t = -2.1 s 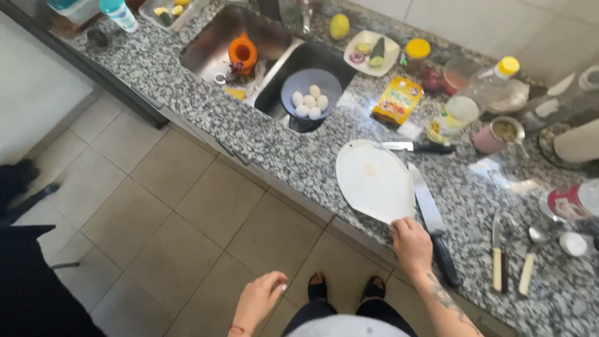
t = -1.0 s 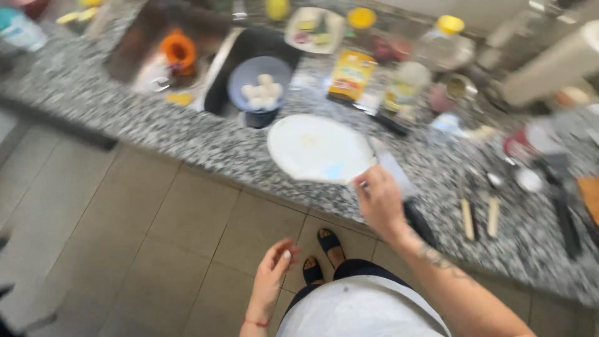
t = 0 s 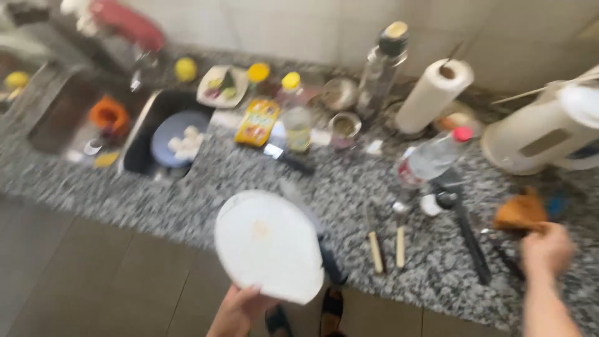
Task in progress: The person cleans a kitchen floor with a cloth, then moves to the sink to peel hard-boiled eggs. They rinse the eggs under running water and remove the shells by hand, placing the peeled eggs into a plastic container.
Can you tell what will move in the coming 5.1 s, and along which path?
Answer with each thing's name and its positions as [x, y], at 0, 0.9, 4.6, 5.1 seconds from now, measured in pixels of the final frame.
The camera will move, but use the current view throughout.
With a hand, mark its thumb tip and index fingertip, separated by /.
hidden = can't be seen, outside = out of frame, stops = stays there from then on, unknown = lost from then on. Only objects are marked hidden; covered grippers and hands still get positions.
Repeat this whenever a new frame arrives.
white plastic cutting board: [269, 245] outside [65, 167] [197, 187]
orange cleaning cloth: [520, 212] [173, 275] [275, 197] [275, 197]
left hand: [260, 284]/[263, 259] outside [48, 167]/[83, 155] [172, 180]/[173, 170]
right hand: [541, 232]/[540, 226] outside/[125, 317] [120, 179]/[141, 174] outside

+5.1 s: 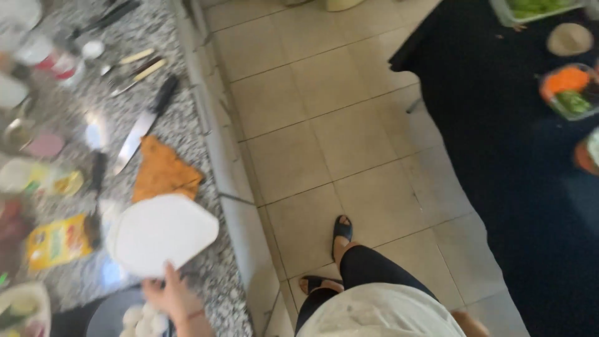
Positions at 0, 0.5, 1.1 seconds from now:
white plastic cutting board: [163, 235] [169, 227] [178, 214]
left hand: [167, 266]/[155, 274] [294, 240]/[288, 239] [315, 199]/[318, 196]
right hand: [456, 315]/[459, 319] outside [373, 208]/[372, 203]

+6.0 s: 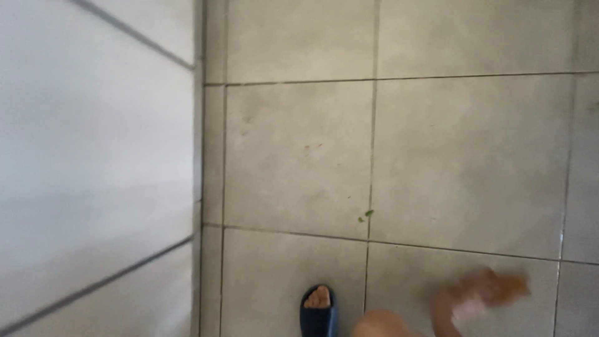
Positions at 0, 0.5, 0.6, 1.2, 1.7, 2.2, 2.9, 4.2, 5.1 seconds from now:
orange cleaning cloth: [504, 286] [357, 190] [355, 201] outside outside outside outside outside [12, 311]
right hand: [471, 254]/[475, 249] [367, 193]/[365, 183] [367, 199]/[356, 192] outside outside outside outside outside outside

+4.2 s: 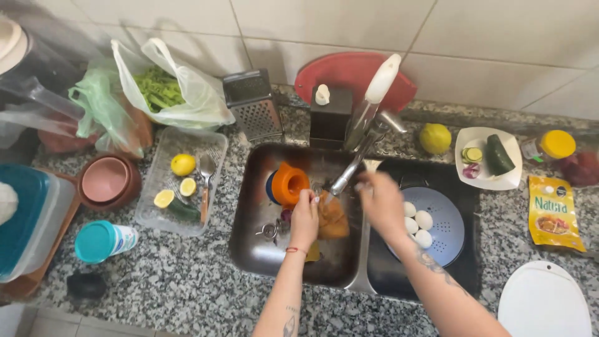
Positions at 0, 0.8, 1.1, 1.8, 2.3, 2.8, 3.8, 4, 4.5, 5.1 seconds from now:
orange cleaning cloth: [331, 217] [315, 223] [322, 225] [313, 220] stops
empty clear plastic container: hidden hidden hidden hidden hidden hidden [36, 231] outside [9, 194] [12, 220]
teal-lidded container with small white bowl: [23, 223] [23, 223] [23, 223] [23, 223] [23, 223] [23, 223] outside outside outside outside
left hand: [315, 200]/[314, 200] [324, 233]/[320, 231] [324, 206]/[324, 202] [324, 213]/[330, 203] [330, 267]/[342, 247] [234, 311]/[245, 297] outside outside outside outside
right hand: [361, 189]/[362, 178] [376, 125]/[384, 108] [380, 147]/[401, 113] [390, 148]/[387, 110] [359, 266]/[351, 243] [313, 284]/[309, 271] [24, 247]/[35, 242] outside/[12, 243] [33, 213]/[38, 216] [42, 237]/[47, 242]

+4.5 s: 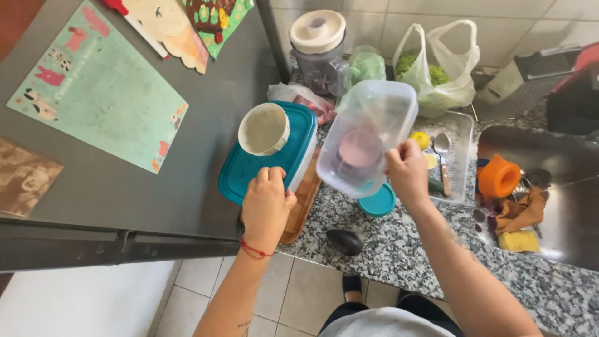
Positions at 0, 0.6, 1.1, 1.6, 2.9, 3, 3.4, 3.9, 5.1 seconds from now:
empty clear plastic container: [367, 138] [351, 163] [569, 195] [591, 175] outside outside outside outside outside
teal-lidded container with small white bowl: [269, 154] [266, 163] [285, 177] stops
left hand: [285, 192]/[281, 181] [285, 202]/[281, 188] [303, 212]/[299, 198] [396, 211]/[393, 201] [583, 195]/[584, 196] [588, 193]/[591, 189] [593, 207]/outside outside outside
right hand: [390, 154]/[390, 158] [378, 179]/[378, 184] outside/[596, 235] outside outside outside outside outside outside

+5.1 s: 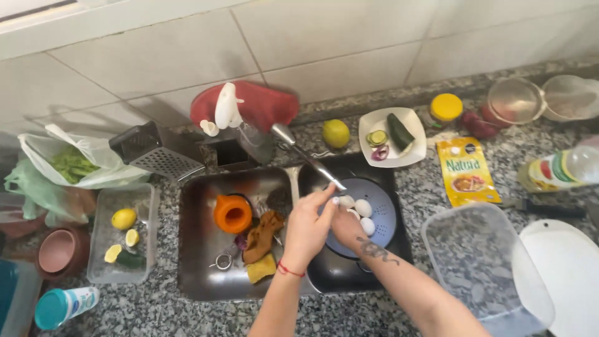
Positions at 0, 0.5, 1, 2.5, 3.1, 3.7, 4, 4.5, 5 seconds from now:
white hard-boiled egg: hidden [375, 184] [389, 184] [350, 190] [350, 189] [351, 191] [352, 196] [348, 197] [353, 207]
left hand: [330, 198]/[333, 185] [331, 233]/[333, 228] [339, 221]/[340, 218] [341, 192]/[339, 182] [344, 193]/[340, 182] [334, 195]/[336, 184] [345, 197]/[344, 189] [340, 198]/[338, 193] [347, 202]/[349, 192]
right hand: [337, 221]/[333, 212] [379, 196]/[371, 178] [394, 194]/[386, 177] [351, 199]/[352, 179] [358, 190]/[351, 177] [362, 188]/[350, 179] [361, 181]/[340, 195] [359, 184]/[346, 185] [362, 186]/[348, 194]

